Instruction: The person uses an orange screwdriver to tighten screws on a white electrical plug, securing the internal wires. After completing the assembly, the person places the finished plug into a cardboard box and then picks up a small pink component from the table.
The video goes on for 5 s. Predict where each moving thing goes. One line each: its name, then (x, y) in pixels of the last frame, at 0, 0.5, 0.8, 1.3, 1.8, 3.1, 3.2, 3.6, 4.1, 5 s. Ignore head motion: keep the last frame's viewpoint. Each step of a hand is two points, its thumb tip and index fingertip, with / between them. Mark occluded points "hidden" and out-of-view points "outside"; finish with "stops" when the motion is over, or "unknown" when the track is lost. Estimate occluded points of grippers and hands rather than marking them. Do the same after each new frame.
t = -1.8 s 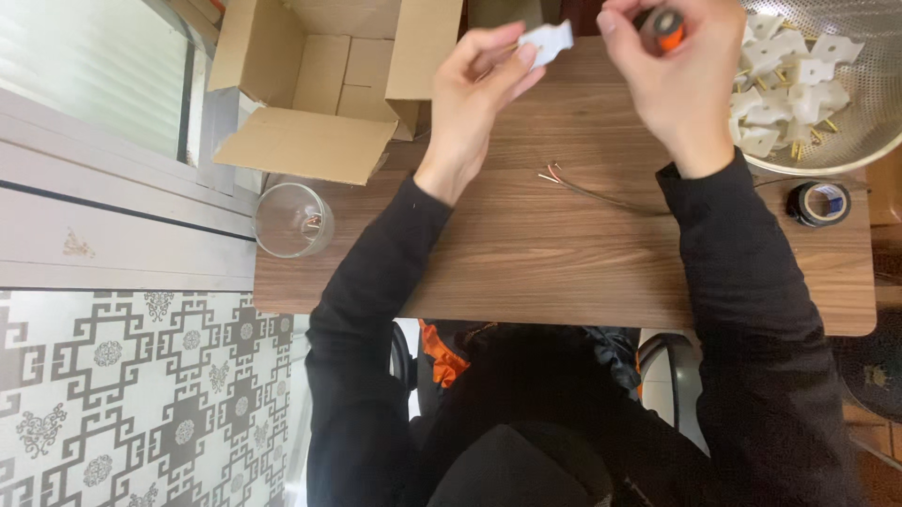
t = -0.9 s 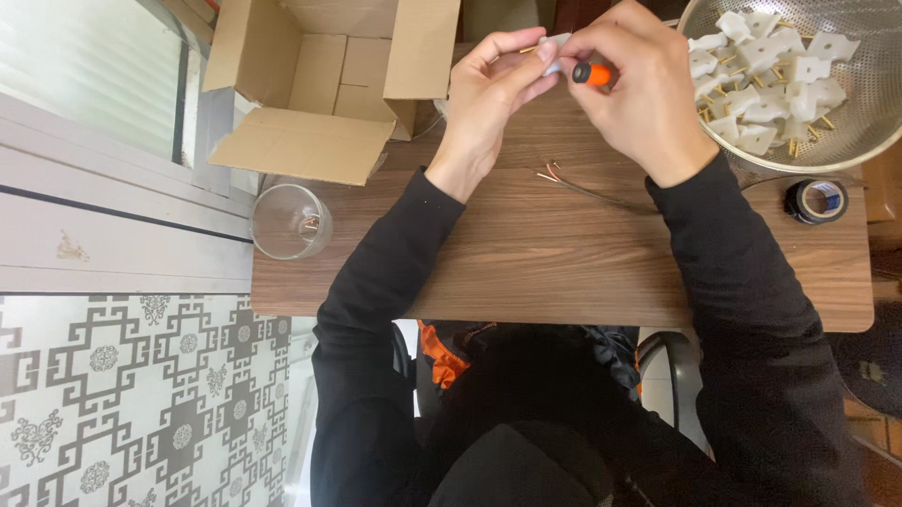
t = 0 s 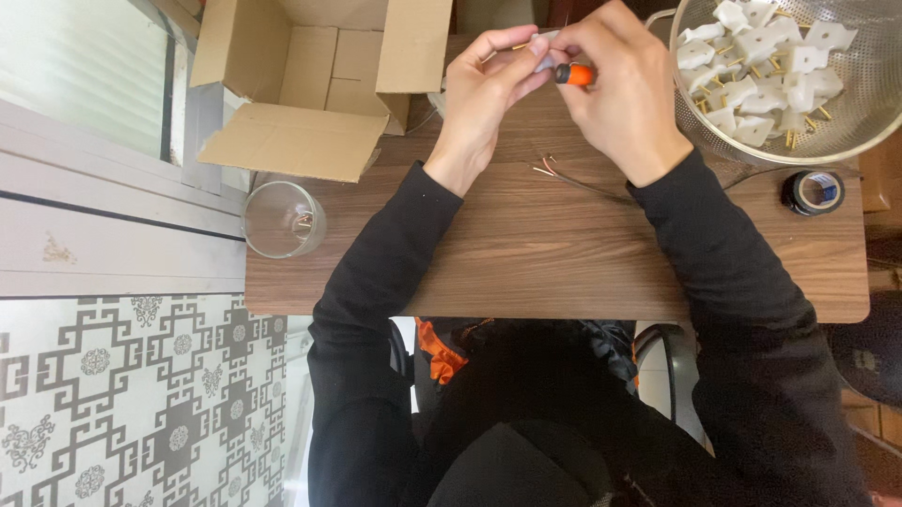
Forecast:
white electrical plug: (547, 52) (543, 42) (542, 38) (543, 41) (545, 41) (550, 50) (548, 49) (561, 51) (550, 47) (572, 59)
orange screwdriver: (576, 75) (576, 87) (570, 95) (583, 88) (587, 93) (593, 101) (598, 95) (630, 48) (614, 54) (638, 30)
left hand: (543, 47)/(538, 31) (534, 36)/(532, 23) (532, 35)/(529, 22) (536, 37)/(533, 21) (540, 40)/(538, 24) (546, 45)/(544, 31) (542, 45)/(540, 30) (551, 48)/(555, 24) (549, 51)/(549, 30) (554, 67)/(569, 41)
right hand: (572, 64)/(558, 56) (568, 54)/(551, 46) (577, 68)/(547, 41) (554, 45)/(543, 35) (562, 41)/(555, 45) (552, 57)/(568, 49) (555, 63)/(566, 47) (587, 29)/(583, 20) (574, 31)/(566, 37) (587, 29)/(582, 32)

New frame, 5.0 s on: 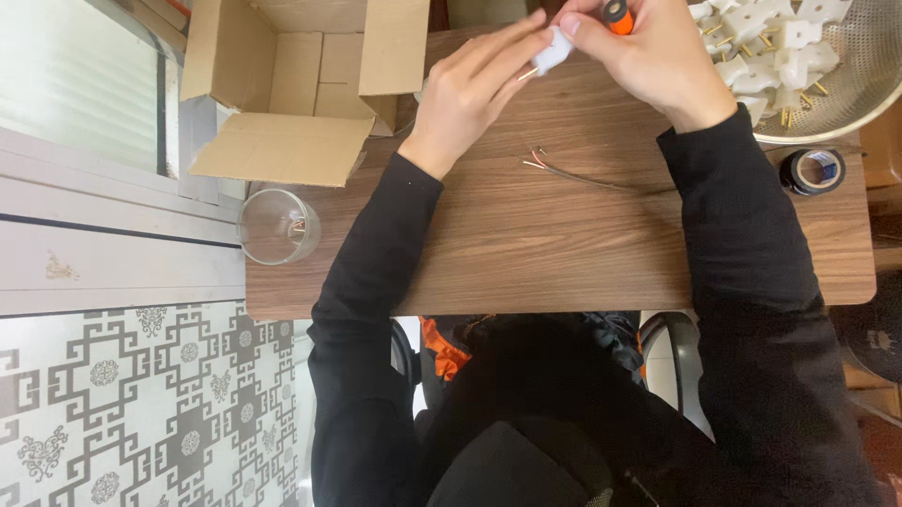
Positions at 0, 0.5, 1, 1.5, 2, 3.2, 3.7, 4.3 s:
white electrical plug: (552, 51) (556, 57) (547, 55) (544, 60) (513, 34) (510, 27) (519, 31) (512, 25)
orange screwdriver: (617, 17) (611, 15) (598, 18) (585, 29) (568, 115) (612, 15) (561, 63) (545, 99)
left hand: (536, 59)/(547, 33) (554, 70)/(553, 39) (558, 69)/(550, 52) (548, 70)/(528, 80) (505, 35)/(500, 53) (495, 26)/(498, 42) (507, 30)/(492, 61) (501, 30)/(500, 46)
right hand: (566, 19)/(561, 23) (563, 15)/(559, 33) (551, 16)/(565, 40) (534, 27)/(540, 64) (551, 131)/(549, 132) (550, 16)/(556, 16) (531, 33)/(533, 35) (529, 63)/(524, 48)

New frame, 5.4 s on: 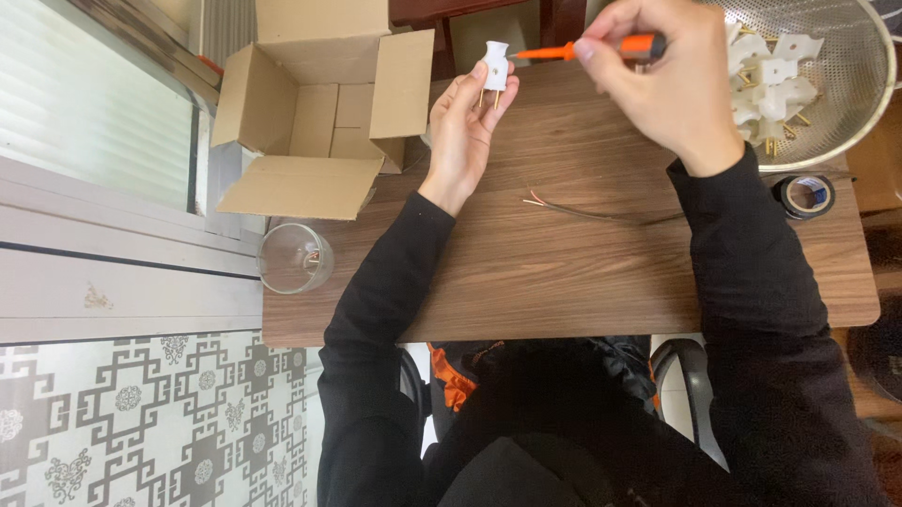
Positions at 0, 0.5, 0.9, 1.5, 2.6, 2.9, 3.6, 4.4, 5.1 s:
orange screwdriver: (581, 51) (573, 64) (569, 68) (572, 67) (572, 61) (575, 64) (574, 59) (584, 62) (588, 62)
left hand: (481, 69)/(494, 74) (484, 69)/(496, 76) (485, 69)/(495, 80) (490, 72)/(490, 90) (494, 77)/(495, 99) (497, 75)/(495, 101) (491, 72)/(490, 91) (494, 73)/(496, 90) (499, 73)/(499, 93)
right hand: (582, 37)/(589, 47) (565, 62)/(575, 59) (562, 67)/(571, 65) (564, 63)/(578, 66) (564, 57)/(592, 45) (562, 74)/(591, 51) (560, 65)/(592, 47) (580, 73)/(595, 55) (582, 74)/(599, 56)

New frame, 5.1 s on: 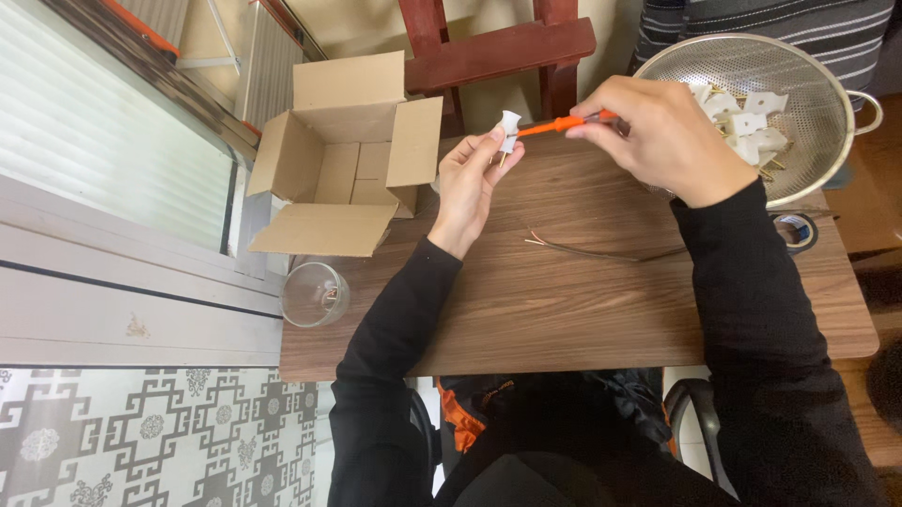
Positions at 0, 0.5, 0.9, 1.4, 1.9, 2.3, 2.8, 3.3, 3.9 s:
left hand: (499, 133)/(499, 149) (501, 136)/(501, 145) (495, 132)/(498, 143) (494, 128)/(498, 139) (495, 130)/(496, 143) (495, 129)/(493, 141) (491, 125)/(493, 133) stops
right hand: (568, 132)/(582, 118) (565, 131)/(580, 118) (559, 141)/(567, 128) (561, 139)/(570, 118) (561, 135)/(559, 123) (563, 125)/(564, 120) (559, 134)/(552, 131) stops

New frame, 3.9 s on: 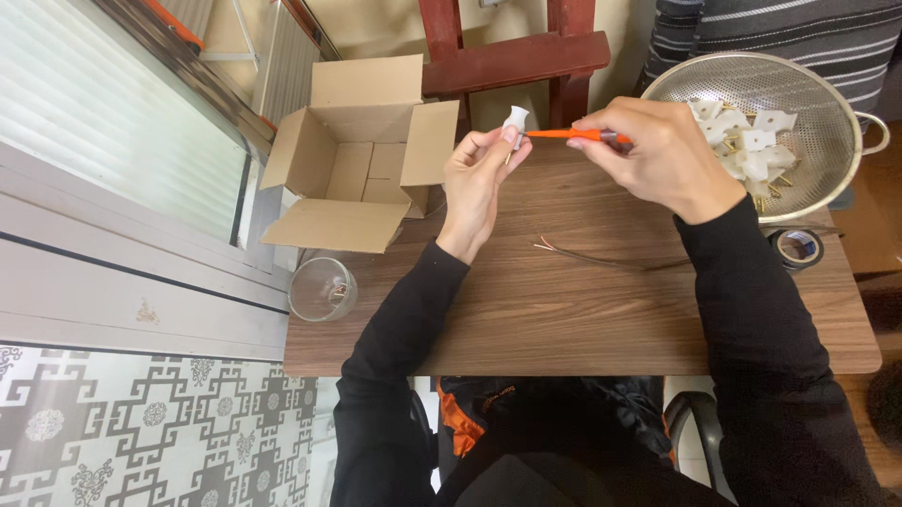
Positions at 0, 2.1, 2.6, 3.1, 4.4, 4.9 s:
white electrical plug: (514, 127) hidden hidden (381, 198) stops
orange screwdriver: (581, 135) (684, 84) (703, 82) (711, 38) (597, 258) (587, 259)
left hand: (511, 131)/(509, 134) (342, 120)/(353, 89) (379, 169)/(384, 174) (392, 167)/(388, 144) (568, 256)/(584, 234) (567, 258)/(581, 238)
right hand: (582, 136)/(574, 132) (694, 68)/(705, 87) (706, 36)/(755, 35) (697, 33)/(710, 39) (602, 272)/(596, 252) (599, 270)/(589, 249)

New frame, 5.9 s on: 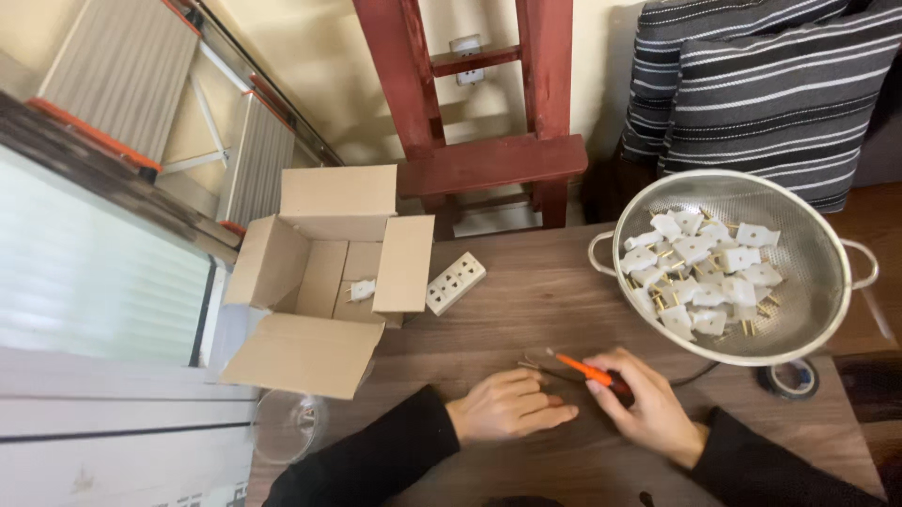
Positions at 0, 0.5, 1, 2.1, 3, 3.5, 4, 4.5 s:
orange screwdriver: (586, 370) (560, 375) (564, 353) (603, 446) stops
dark cable with stripped ends: (691, 379) (691, 379) (691, 379) (683, 414) (590, 378) (524, 351) (535, 356) (535, 372)
left hand: (560, 400)/(575, 409) (539, 437)/(560, 422) (540, 410)/(554, 401) (495, 383)/(505, 384) (487, 305)/(481, 295) (476, 280)/(474, 269) (514, 269)/(515, 257) (515, 280)/(521, 272)
right hand: (592, 384)/(590, 364) (577, 367)/(572, 348) (585, 333)/(585, 332) (543, 392)/(540, 375) (479, 312)/(486, 318) (508, 300)/(499, 289) (526, 278)/(527, 261) (537, 284)/(533, 289)

